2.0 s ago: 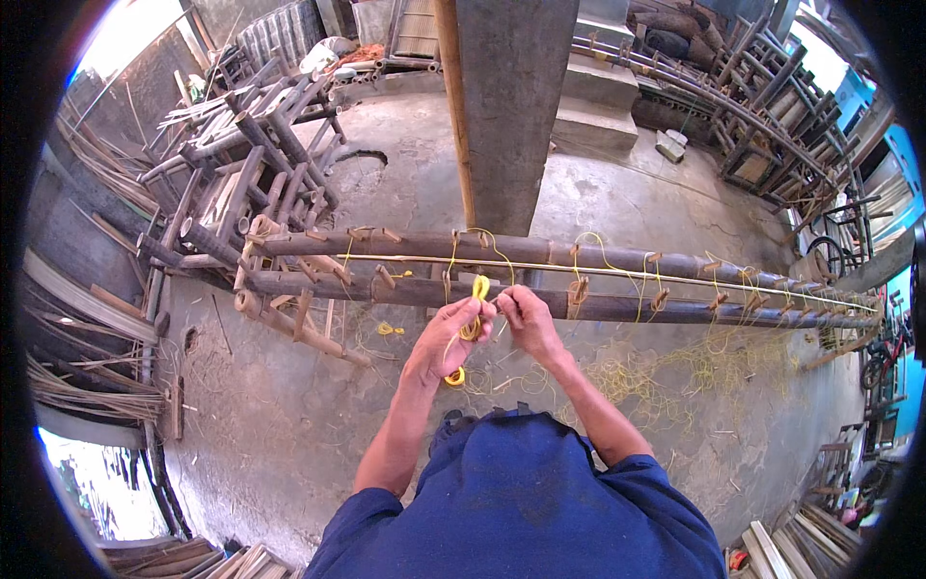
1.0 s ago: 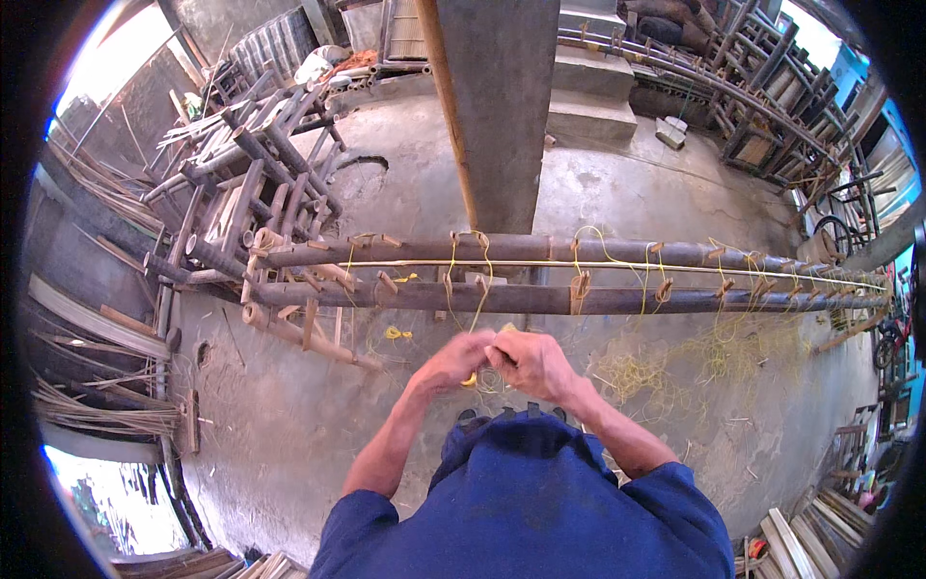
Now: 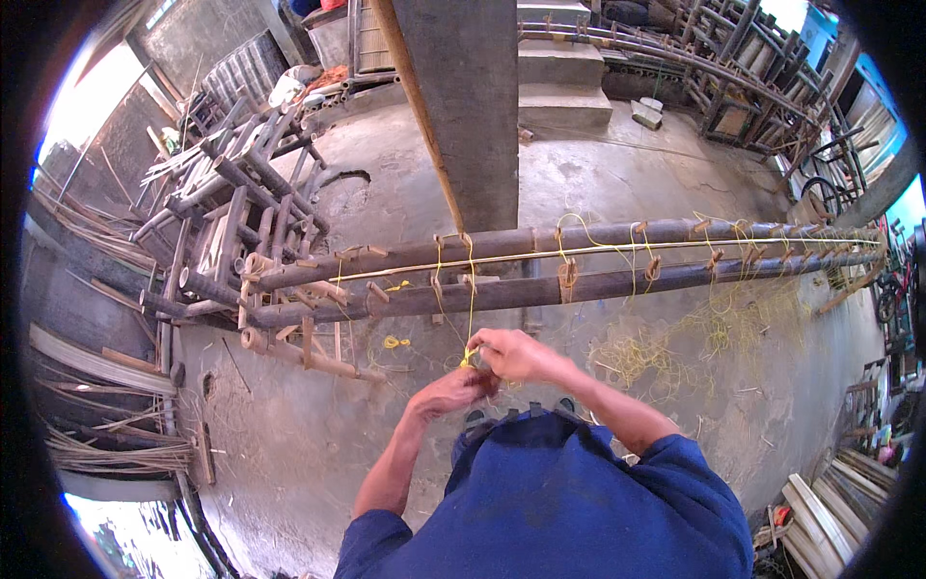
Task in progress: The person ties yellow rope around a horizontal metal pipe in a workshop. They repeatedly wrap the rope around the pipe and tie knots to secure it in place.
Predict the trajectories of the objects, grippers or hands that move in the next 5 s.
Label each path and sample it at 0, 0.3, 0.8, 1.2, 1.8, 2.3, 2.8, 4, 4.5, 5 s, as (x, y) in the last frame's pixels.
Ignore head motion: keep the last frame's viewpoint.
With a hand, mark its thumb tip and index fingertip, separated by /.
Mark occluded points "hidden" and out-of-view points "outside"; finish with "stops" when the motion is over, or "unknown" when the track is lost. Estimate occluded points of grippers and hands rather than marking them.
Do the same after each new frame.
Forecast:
yellow rope bundle: (472, 362) (487, 335) (488, 113) (474, 220) (461, 330) stops
yellow rope bundle: (567, 297) (567, 297) (567, 297) (567, 297) (615, 339) (692, 415) (701, 369) (673, 346) (625, 377) (651, 363)
left hand: (496, 375)/(494, 387) (479, 346)/(485, 344) (453, 358)/(447, 346) (534, 400)/(533, 391) (583, 382)/(584, 373) (713, 477)/(703, 470) (704, 317)/(705, 280) (676, 332)/(673, 306) (630, 386)/(636, 371) (638, 352)/(649, 319)
right hand: (485, 352)/(474, 337) (491, 338)/(487, 313) (584, 182)/(579, 165) (609, 280)/(607, 276) (614, 358)/(610, 365) (769, 382)/(749, 391) (696, 362)/(685, 380) (673, 348)/(668, 370) (692, 307)/(684, 327) (652, 293)/(648, 314)

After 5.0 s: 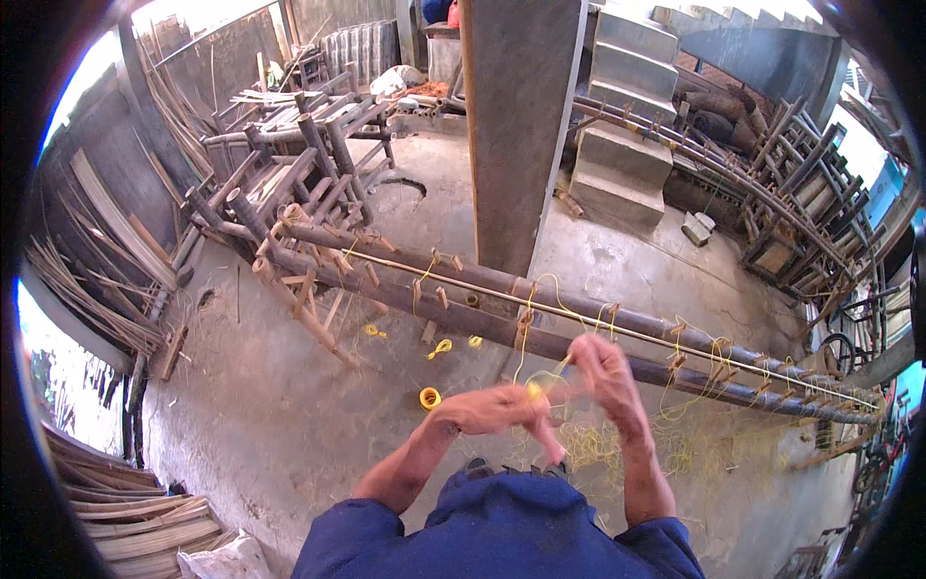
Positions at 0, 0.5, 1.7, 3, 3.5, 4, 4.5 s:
yellow rope bundle: (535, 394) (516, 340) (532, 357) (558, 396) (568, 379) (550, 391) (542, 391)
left hand: (534, 386)/(564, 370) (529, 319)/(550, 307) (561, 354)/(560, 323) (572, 407)/(562, 434) (578, 397)/(579, 393) (552, 399)/(543, 404) (535, 403)/(526, 406)
right hand: (576, 349)/(568, 368) (576, 383)/(574, 404) (578, 379)/(572, 392) (574, 399)/(568, 391) (586, 382)/(582, 364) (560, 379)/(567, 387) (525, 327)/(525, 324)

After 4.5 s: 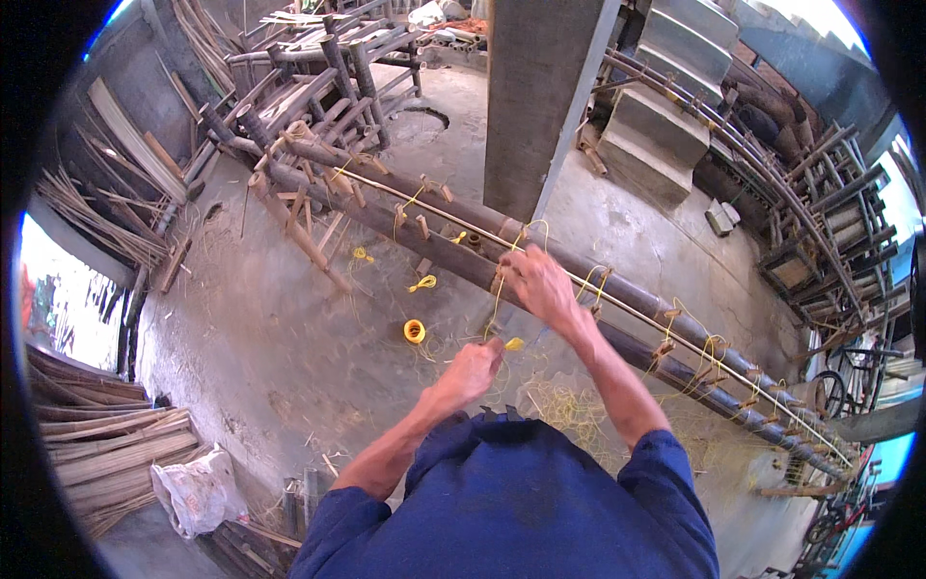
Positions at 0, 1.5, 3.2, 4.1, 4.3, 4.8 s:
yellow rope bundle: (512, 345) (530, 312) (523, 328) (574, 385) stops
yellow rope bundle: (546, 232) (546, 232) (546, 232) (554, 239) (595, 279) (634, 384)
left hand: (501, 356)/(492, 357) (514, 324)/(511, 330) (494, 338)/(496, 353) (482, 393)/(482, 387) (482, 403)/(482, 397) (635, 455)/(618, 452)
right hand: (505, 271)/(507, 268) (539, 279)/(529, 290) (506, 339)/(494, 328) (551, 250)/(555, 254) (603, 294)/(596, 304) (743, 441)/(729, 446)

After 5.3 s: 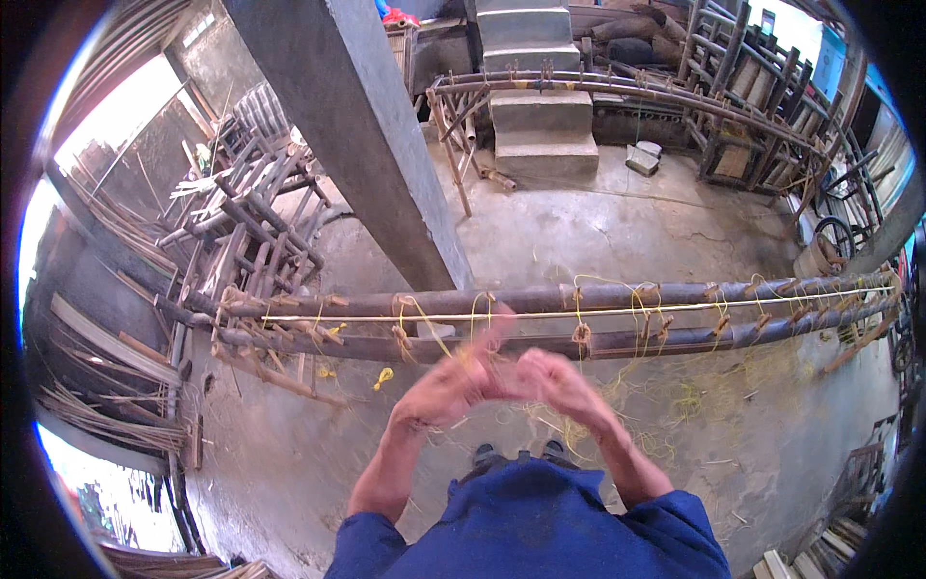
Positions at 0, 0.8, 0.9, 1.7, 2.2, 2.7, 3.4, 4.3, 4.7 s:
yellow rope bundle: (463, 358) (396, 317) (452, 387) (455, 387) (392, 328) (447, 382) (436, 369) (437, 361) (444, 370)
left hand: (486, 361)/(524, 354) (400, 301)/(430, 273) (465, 387)/(488, 388) (458, 383)/(486, 361) (417, 318)/(445, 290) (467, 394)/(490, 378) (460, 381)/(475, 391) (454, 372)/(454, 411) (463, 380)/(458, 419)
right hand: (526, 371)/(522, 390) (479, 389)/(484, 408) (495, 344)/(496, 368) (499, 323)/(495, 351) (469, 367)/(474, 392) (490, 321)/(489, 349) (465, 340)/(471, 359) (467, 373)/(451, 343) (465, 373)/(461, 362)

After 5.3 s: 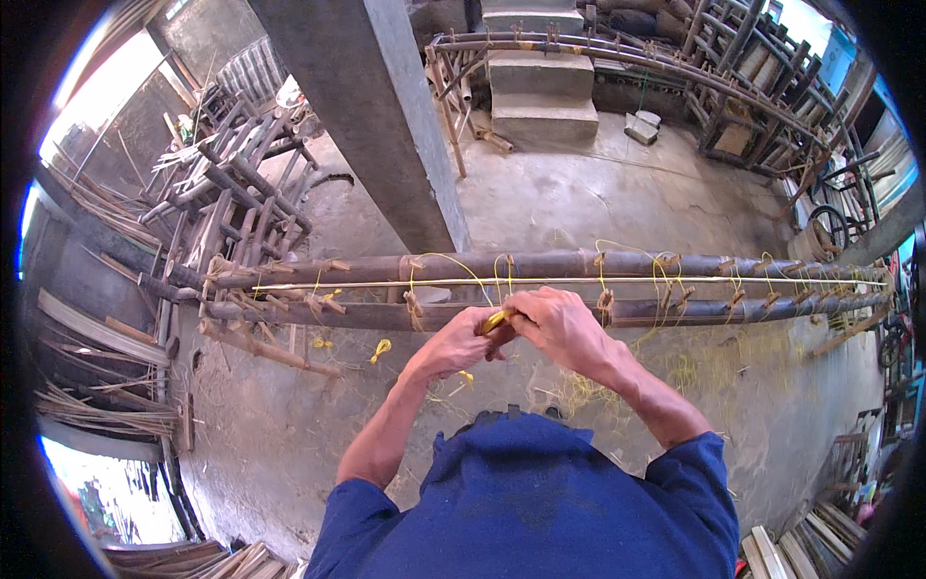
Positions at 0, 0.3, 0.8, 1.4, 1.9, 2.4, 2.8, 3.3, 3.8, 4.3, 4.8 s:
yellow rope bundle: (495, 320) (500, 322) (494, 343) (514, 358) (458, 330) (436, 298) (470, 317) (491, 336) (456, 315) (493, 351) (483, 372)
left hand: (517, 332)/(520, 331) (503, 336)/(505, 336) (506, 356)/(498, 355) (502, 375)/(499, 376) (457, 345)/(469, 350) (440, 311)/(455, 312) (465, 330)/(472, 347) (475, 346)/(473, 357) (462, 341)/(467, 346) (478, 360)/(475, 374) (480, 377)/(473, 394)
right hand: (518, 323)/(515, 310) (503, 338)/(499, 288) (492, 331)/(510, 337) (411, 292)/(415, 287) (419, 280)/(424, 277) (456, 297)/(459, 291) (489, 285)/(483, 301) (477, 316)/(484, 329) (469, 357)/(476, 361) (480, 338)/(484, 351) (475, 358)/(488, 369)

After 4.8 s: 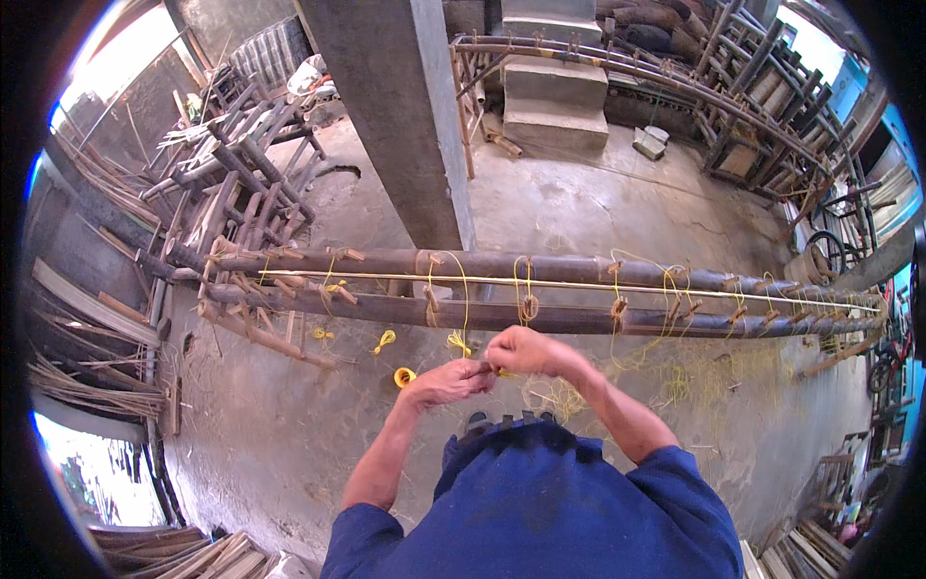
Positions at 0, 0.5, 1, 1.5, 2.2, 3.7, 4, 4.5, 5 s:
yellow rope bundle: (498, 371) (488, 355) (454, 128) hidden hidden hidden hidden hidden hidden
yellow rope bundle: (519, 308) (519, 308) (519, 308) (525, 327) (634, 473) (560, 377) (620, 419) (567, 407) (554, 389)
left hand: (495, 375)/(486, 392) (496, 367)/(489, 354) (465, 397)/(462, 385) (475, 408)/(477, 399) (669, 522)/(648, 507) (546, 354)/(566, 320) (594, 413)/(624, 401) (579, 389)/(621, 363) (549, 362)/(555, 322)
right hand: (490, 357)/(501, 368) (493, 351)/(488, 344) (562, 292)/(563, 287) (533, 328)/(538, 328) (749, 456)/(741, 456) (633, 368)/(624, 392) (647, 321)/(639, 346) (608, 389)/(603, 400) (609, 410)/(609, 426)

